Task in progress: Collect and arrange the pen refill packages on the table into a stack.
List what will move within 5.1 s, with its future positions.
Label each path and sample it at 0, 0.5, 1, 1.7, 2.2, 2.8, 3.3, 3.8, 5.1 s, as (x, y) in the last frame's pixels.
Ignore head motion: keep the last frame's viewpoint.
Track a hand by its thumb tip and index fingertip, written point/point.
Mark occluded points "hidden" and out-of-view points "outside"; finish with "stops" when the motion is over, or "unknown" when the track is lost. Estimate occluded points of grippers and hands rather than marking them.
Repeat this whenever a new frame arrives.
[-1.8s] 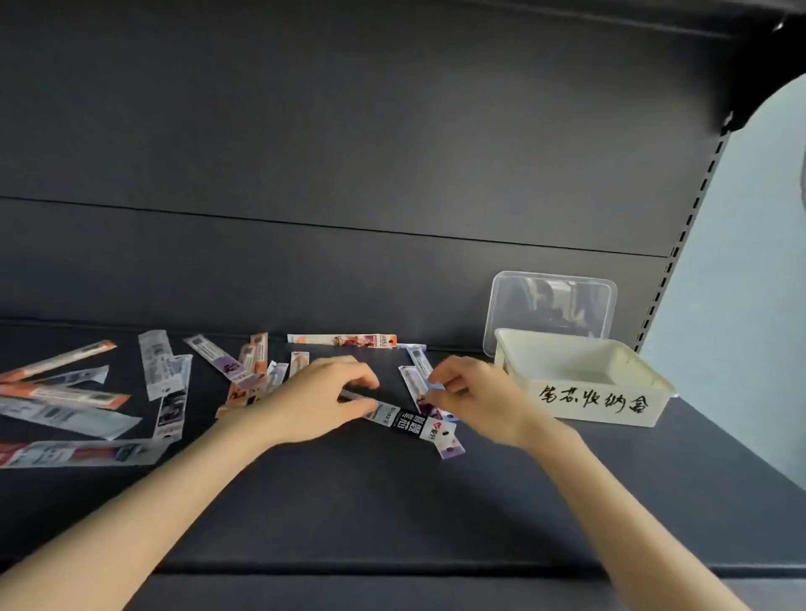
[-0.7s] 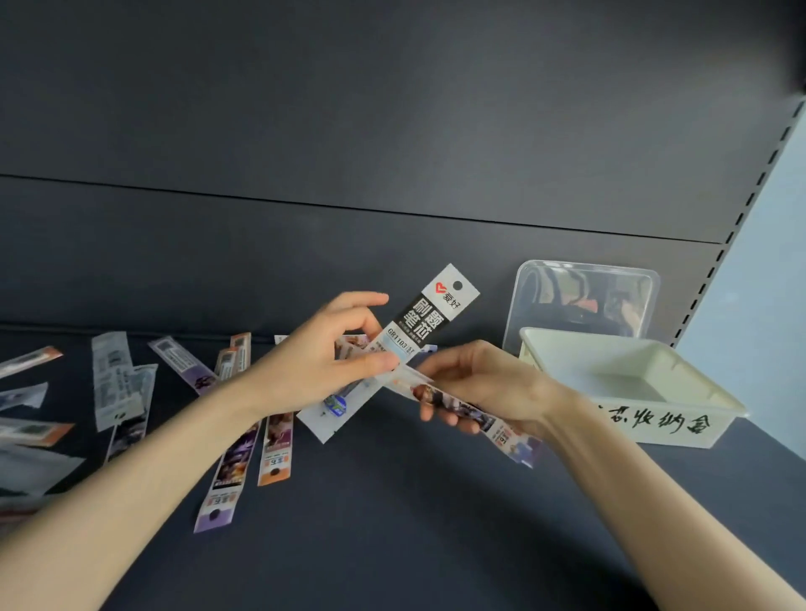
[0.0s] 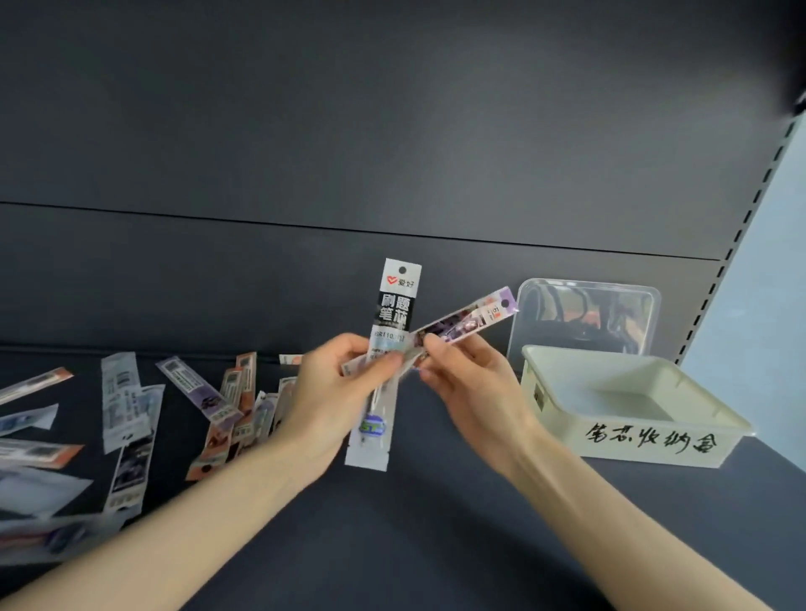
black and white refill package: (384, 363) (380, 368) (413, 362) (486, 346) (490, 338) (453, 355) hidden hidden hidden
bunch of pen refill packages: (431, 335) (457, 340) (461, 357) (490, 345) (496, 341) (447, 367) (408, 363) (310, 353) (308, 361)
orange-topped illustrated refill package: (338, 362) (338, 362) (338, 362) (344, 361) (396, 319) (411, 372) (407, 369) hidden hidden
blue-topped illustrated refill package: hidden hidden hidden (412, 366) (420, 278) (430, 373) (392, 364) hidden hidden
orange-topped illustrated refill package: (243, 397) (243, 397) (243, 397) (243, 397) (243, 397) (243, 397) (243, 397) (233, 417) (286, 368)
left hand: (399, 359)/(397, 351) (392, 355)/(393, 352) (411, 369)/(424, 348) (382, 355)/(380, 336) (410, 274)/(414, 280) (404, 319)/(414, 316) (286, 397)/(260, 386) (264, 423)/(246, 417) (228, 454)/(243, 389)
right hand: (428, 340)/(418, 334) (462, 312)/(445, 332) (424, 335)/(413, 355) (452, 328)/(457, 354) (447, 329)/(447, 337) (405, 365)/(398, 368) (370, 355)/(370, 365) (269, 358)/(287, 373) (279, 362)/(277, 376)

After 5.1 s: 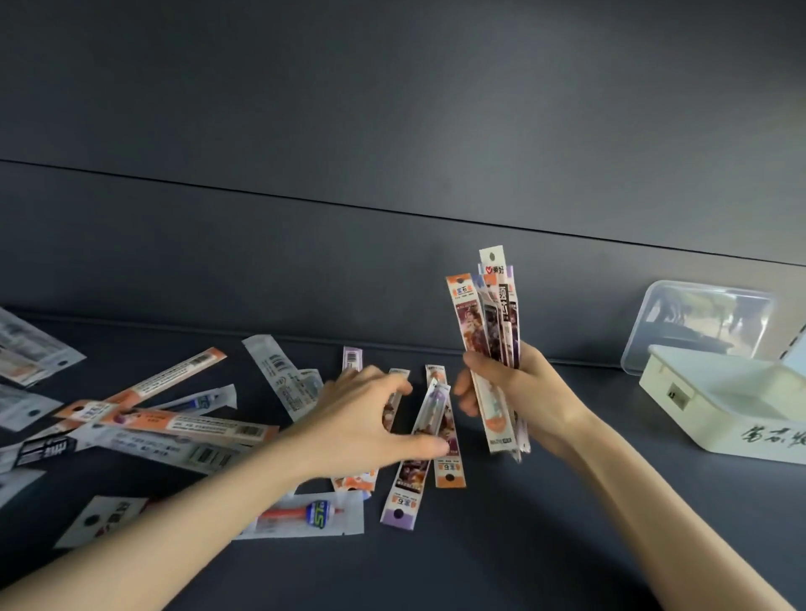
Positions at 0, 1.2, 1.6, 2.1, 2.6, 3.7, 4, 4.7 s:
bunch of pen refill packages: (495, 355) (471, 366) (471, 368) (483, 367) (513, 361) (515, 359) (579, 371) (571, 414)
purple-topped illustrated refill package: (417, 456) (398, 359) (447, 368) (460, 355) (501, 348) hidden hidden hidden
orange-topped illustrated refill package: (380, 428) (380, 428) (380, 428) (422, 427) (415, 322) (498, 359) (565, 367) hidden
orange-topped illustrated refill package: (445, 428) (445, 428) (445, 428) (445, 428) (445, 428) (445, 428) (481, 427) (492, 423)
left hand: (446, 442)/(418, 379) (385, 337)/(372, 301) (420, 383)/(409, 365) (418, 442)/(392, 445) (398, 352)/(396, 351) (450, 394)/(441, 385) (502, 445)/(464, 435) (493, 382)/(487, 371)
right hand: (464, 355)/(462, 369) (427, 410)/(438, 405) (442, 381)/(430, 373) (447, 372)/(445, 376) (495, 315)/(483, 358) (477, 371)/(478, 374) (534, 367)/(570, 385) (530, 416)/(504, 425)

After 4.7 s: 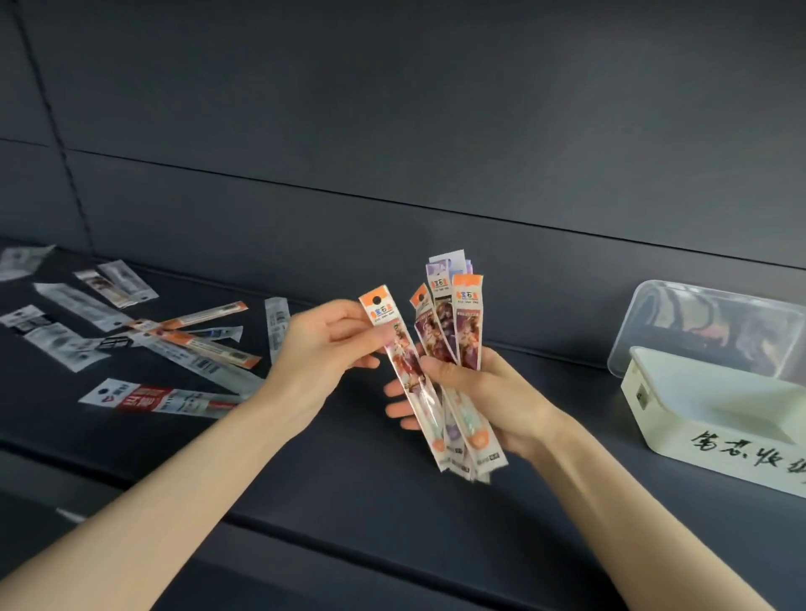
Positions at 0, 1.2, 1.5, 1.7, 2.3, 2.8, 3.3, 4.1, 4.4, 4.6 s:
bunch of pen refill packages: (456, 368) (371, 308) (374, 306) (374, 306) (379, 293) (345, 280) (315, 291) (293, 277) (304, 288) (304, 284)
orange-topped illustrated refill package: (409, 375) (354, 300) hidden hidden hidden hidden hidden hidden hidden hidden
purple-topped illustrated refill package: (319, 357) (319, 357) (318, 361) (313, 377) (329, 254) (277, 249) (286, 284) (283, 266) (292, 290) (293, 288)
blue-topped illustrated refill package: (285, 375) (285, 375) (292, 364) (293, 365) (303, 271) (301, 275) hidden hidden hidden hidden
left hand: (392, 331)/(390, 322) (299, 364)/(346, 342) (300, 367)/(342, 353) (300, 366)/(319, 360) (339, 250)/(343, 245) (287, 243)/(289, 241) (293, 272)/(300, 275) (317, 261)/(325, 244) (326, 276)/(334, 260) (324, 269)/(332, 264)
right hand: (418, 363)/(395, 367) (339, 311)/(342, 315) (344, 314)/(347, 320) (343, 314)/(348, 322) (347, 289)/(349, 293) (315, 279)/(315, 273) (279, 305)/(298, 297) (268, 307)/(266, 290) (274, 320)/(292, 290) (277, 319)/(284, 297)

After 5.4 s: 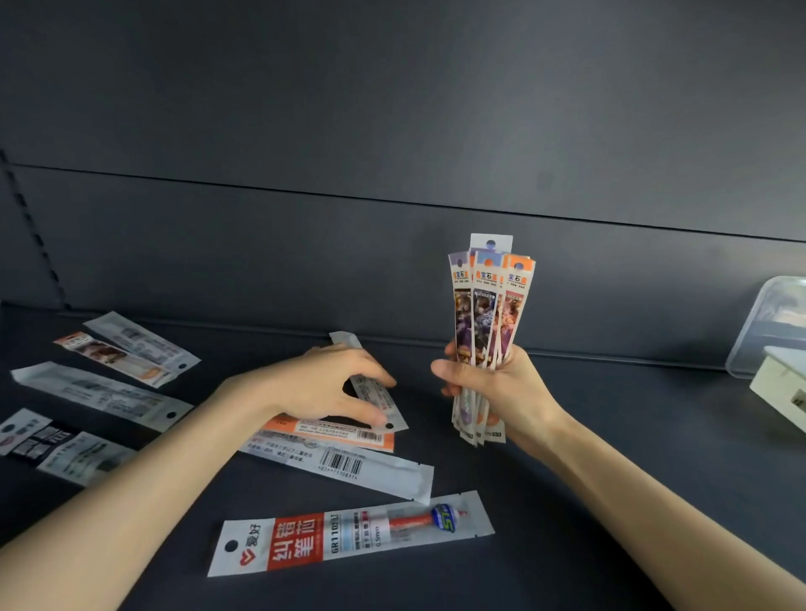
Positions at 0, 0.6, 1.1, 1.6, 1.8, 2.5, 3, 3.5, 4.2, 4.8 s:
bunch of pen refill packages: (486, 340) (491, 338) (460, 348) (520, 357) (545, 393) (564, 439) (530, 459) (435, 360) (352, 323) (352, 337)
black and white refill package: (370, 382) (389, 319) (435, 361) (491, 359) (518, 404) (548, 475) hidden hidden hidden hidden
red and white refill package: (349, 534) (349, 534) (349, 534) (349, 534) (349, 534) (378, 525) (355, 443) (331, 356) (319, 314) (325, 336)
white translucent refill package: (334, 462) (334, 462) (334, 462) (334, 462) (334, 462) (376, 512) (388, 494) (331, 364) (327, 323) hidden
orange refill package: (321, 431) (321, 431) (321, 431) (321, 431) (321, 431) (321, 431) (321, 431) (321, 431) (293, 428) (301, 407)
black and white refill package: hidden (217, 444) (217, 444) (217, 444) (217, 444) (217, 444) (217, 444) (217, 444) (217, 444) (219, 422)
orange refill package: (262, 392) (262, 392) (262, 392) (262, 392) (262, 392) (262, 392) (262, 392) (262, 392) (262, 392) (241, 444)
left hand: (393, 413)/(403, 375) (384, 305)/(387, 310) (397, 277)/(428, 298) (419, 358)/(432, 361) (393, 484)/(399, 447) (392, 526)/(403, 490) (407, 486)/(374, 476) (330, 321)/(313, 289) (264, 424)/(286, 367) (279, 432)/(276, 417)
right hand: (432, 367)/(441, 358) (438, 357)/(443, 354) (419, 378)/(408, 359) (473, 367)/(465, 363) (486, 401)/(483, 396) (490, 474)/(494, 470) (461, 520)/(489, 515) (363, 401)/(393, 402) (304, 340)/(322, 345) (298, 355)/(303, 343)

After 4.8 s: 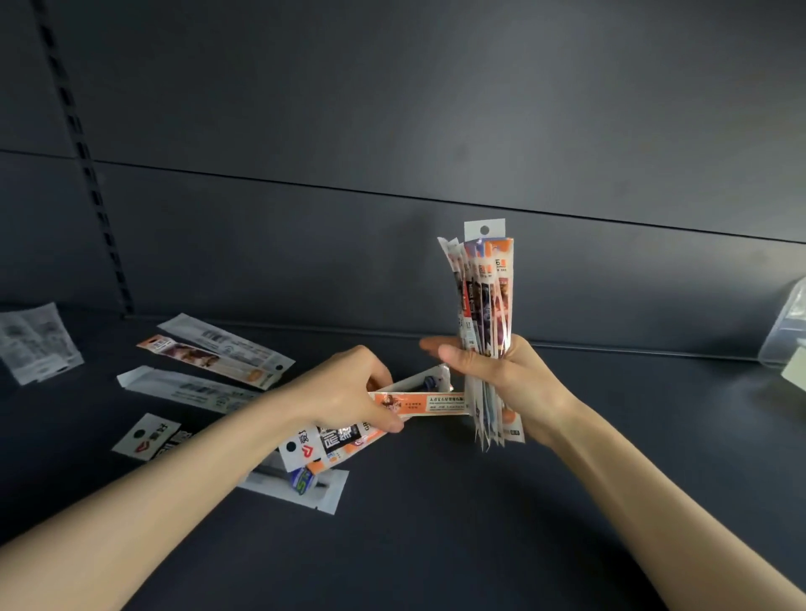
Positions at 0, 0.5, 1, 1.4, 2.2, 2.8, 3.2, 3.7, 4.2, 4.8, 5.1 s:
bunch of pen refill packages: (485, 335) (463, 312) (441, 336) (482, 314) (485, 320) (452, 334) (429, 336) (421, 336) (418, 336) (342, 306) (264, 300)
red and white refill package: (465, 334) (469, 324) (472, 315) (476, 307) (486, 307) (454, 319) hidden hidden hidden hidden hidden
orange refill package: (426, 403) (419, 333) (401, 348) (448, 324) hidden hidden hidden hidden hidden hidden hidden
black and white refill package: (365, 420) (356, 353) (345, 279) (345, 295) (443, 336) (427, 347) hidden hidden hidden hidden hidden
orange refill package: (359, 441) (348, 369) (337, 295) (324, 319) (352, 332) (395, 343) (407, 337) (401, 346) (399, 344) (330, 309) (256, 300)
orange-topped illustrated refill package: (205, 360) (205, 360) (205, 360) (205, 360) (205, 360) (205, 360) (205, 360) (205, 360) (205, 360) (205, 360) (222, 366)
white translucent refill package: (227, 345) (227, 345) (227, 345) (227, 345) (227, 345) (227, 345) (227, 345) (227, 345) (227, 345) (227, 345) (245, 353)
left hand: (406, 427)/(397, 414) (397, 329)/(376, 271) (392, 303)/(399, 303) (360, 291)/(368, 286) (371, 288)/(382, 321) (409, 321)/(412, 307) (430, 321)/(392, 269) (465, 318)/(447, 278) (460, 326)/(458, 302) (237, 328)/(244, 309) (187, 388)/(229, 319)
right hand: (437, 353)/(426, 341) (420, 347)/(427, 332) (393, 343)/(390, 333) (439, 318)/(438, 314) (447, 313)/(435, 299) (415, 345)/(392, 314) (388, 379)/(384, 353) (381, 383)/(381, 334) (376, 384)/(380, 337) (296, 341)/(298, 324) (222, 328)/(233, 328)

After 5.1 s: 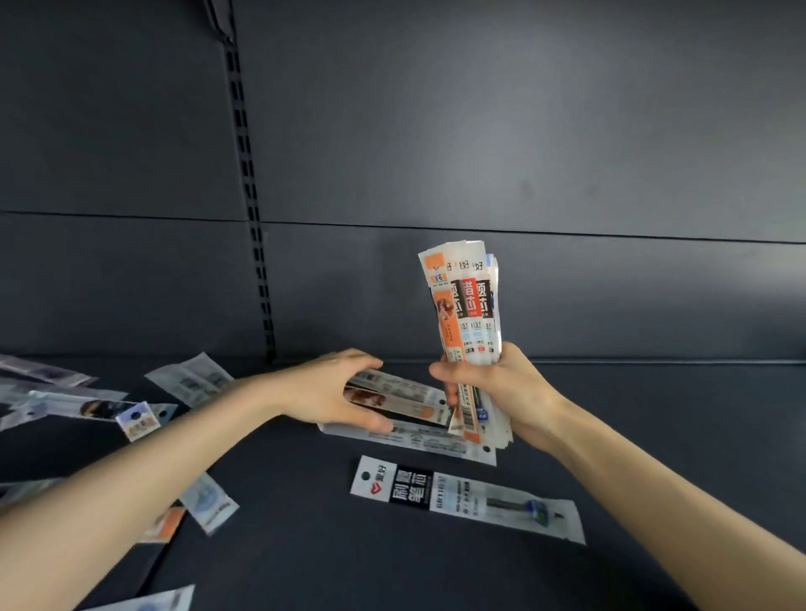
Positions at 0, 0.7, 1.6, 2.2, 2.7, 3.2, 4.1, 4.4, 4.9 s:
bunch of pen refill packages: (469, 343) (453, 347) (625, 374) (618, 372) (661, 347) (682, 337) (666, 360) (663, 354) (650, 372)
orange refill package: (453, 343) (439, 353) (601, 379) (596, 376) hidden hidden hidden hidden hidden
white translucent refill package: (409, 438) (394, 420) (578, 368) (603, 407) (612, 363) (609, 380) hidden hidden hidden
orange-topped illustrated refill package: (393, 404) (399, 405) (527, 340) (570, 352) (568, 354) (537, 322) (611, 363) (617, 373) (621, 410)
white translucent refill package: (403, 391) (403, 409) (479, 387) (545, 368) (545, 404) (498, 372) (573, 413) (580, 410) (520, 359)
left hand: (397, 430)/(387, 359) (385, 415)/(372, 400) (559, 357)/(558, 347) (581, 353)/(581, 334) (570, 354)/(578, 368) (543, 369)/(544, 369) (590, 366)/(599, 368) (593, 365)/(606, 368) (509, 330)/(521, 318)
right hand: (430, 371)/(443, 370) (421, 376)/(416, 359) (578, 404)/(572, 371) (576, 407)/(566, 372) (603, 361)/(600, 336) (616, 359)/(621, 344) (618, 373)/(592, 356) (613, 363)/(613, 339) (603, 393)/(601, 371)

